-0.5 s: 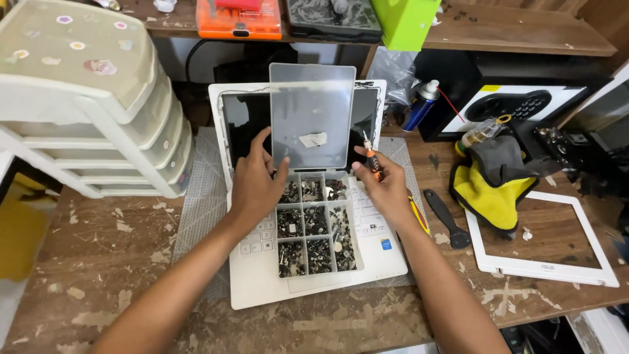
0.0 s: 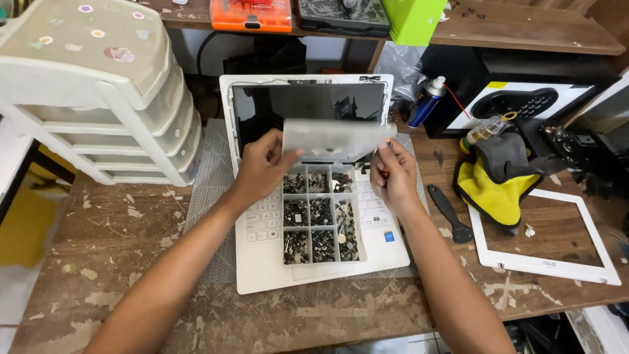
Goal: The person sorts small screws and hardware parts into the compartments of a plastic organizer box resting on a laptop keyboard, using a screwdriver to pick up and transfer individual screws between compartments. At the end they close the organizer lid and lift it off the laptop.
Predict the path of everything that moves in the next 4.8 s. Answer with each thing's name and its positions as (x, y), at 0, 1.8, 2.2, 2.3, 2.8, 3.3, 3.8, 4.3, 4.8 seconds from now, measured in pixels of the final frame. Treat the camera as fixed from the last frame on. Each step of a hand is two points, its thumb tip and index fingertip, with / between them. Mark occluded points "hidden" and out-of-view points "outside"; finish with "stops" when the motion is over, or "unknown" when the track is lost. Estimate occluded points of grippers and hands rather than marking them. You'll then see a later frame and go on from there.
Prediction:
small orange-handled screwdriver: (389, 147) (367, 170) (357, 168) (365, 168) (362, 174) (363, 170) (383, 166) stops
left hand: (300, 152)/(296, 150) outside outside outside (327, 217)/(314, 212) (306, 215)/(306, 182) (279, 203)/(283, 162) (315, 213)/(327, 176) (318, 208)/(327, 172)
right hand: (381, 146)/(373, 152) (352, 177)/(353, 172) (345, 178)/(346, 172) (346, 178)/(348, 173) (352, 180)/(353, 169) (352, 181)/(351, 163) (377, 161)/(370, 152) (383, 159)/(372, 150) (382, 157)/(372, 151)

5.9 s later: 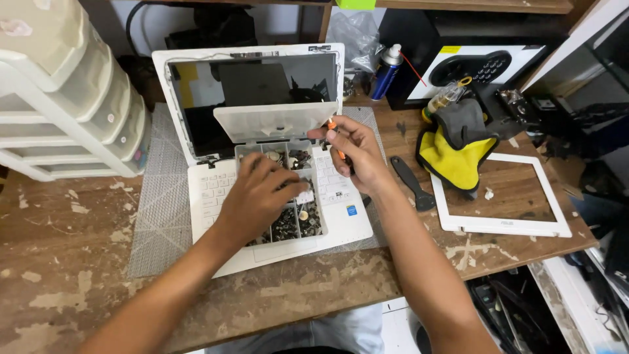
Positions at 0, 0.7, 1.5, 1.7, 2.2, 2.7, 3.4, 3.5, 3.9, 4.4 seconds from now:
clear plastic screw organizer box: (282, 193) (279, 190) (279, 193) (279, 195) (279, 196) (278, 196) (277, 194) (274, 190) (265, 190) (129, 233)
small orange-handled screwdriver: (335, 138) (335, 139) (322, 130) (316, 139) (315, 145) (316, 148) (317, 156) (319, 153) (309, 153) (284, 170)
left hand: (298, 184)/(301, 188) (299, 202)/(310, 206) (222, 186)/(235, 199) (185, 171)/(200, 187) (211, 177)/(224, 193) (232, 175)/(221, 153) (248, 181)/(228, 148) (247, 180)/(224, 144) (235, 174)/(206, 148) (81, 214)/(75, 187)
right hand: (330, 132)/(320, 122) (330, 132)/(319, 123) (318, 135)/(312, 134) (309, 147)/(309, 141) (302, 156)/(304, 145) (301, 163)/(305, 142) (303, 179)/(315, 176) (304, 179)/(316, 174) (297, 179)/(302, 166) (273, 184)/(271, 175)

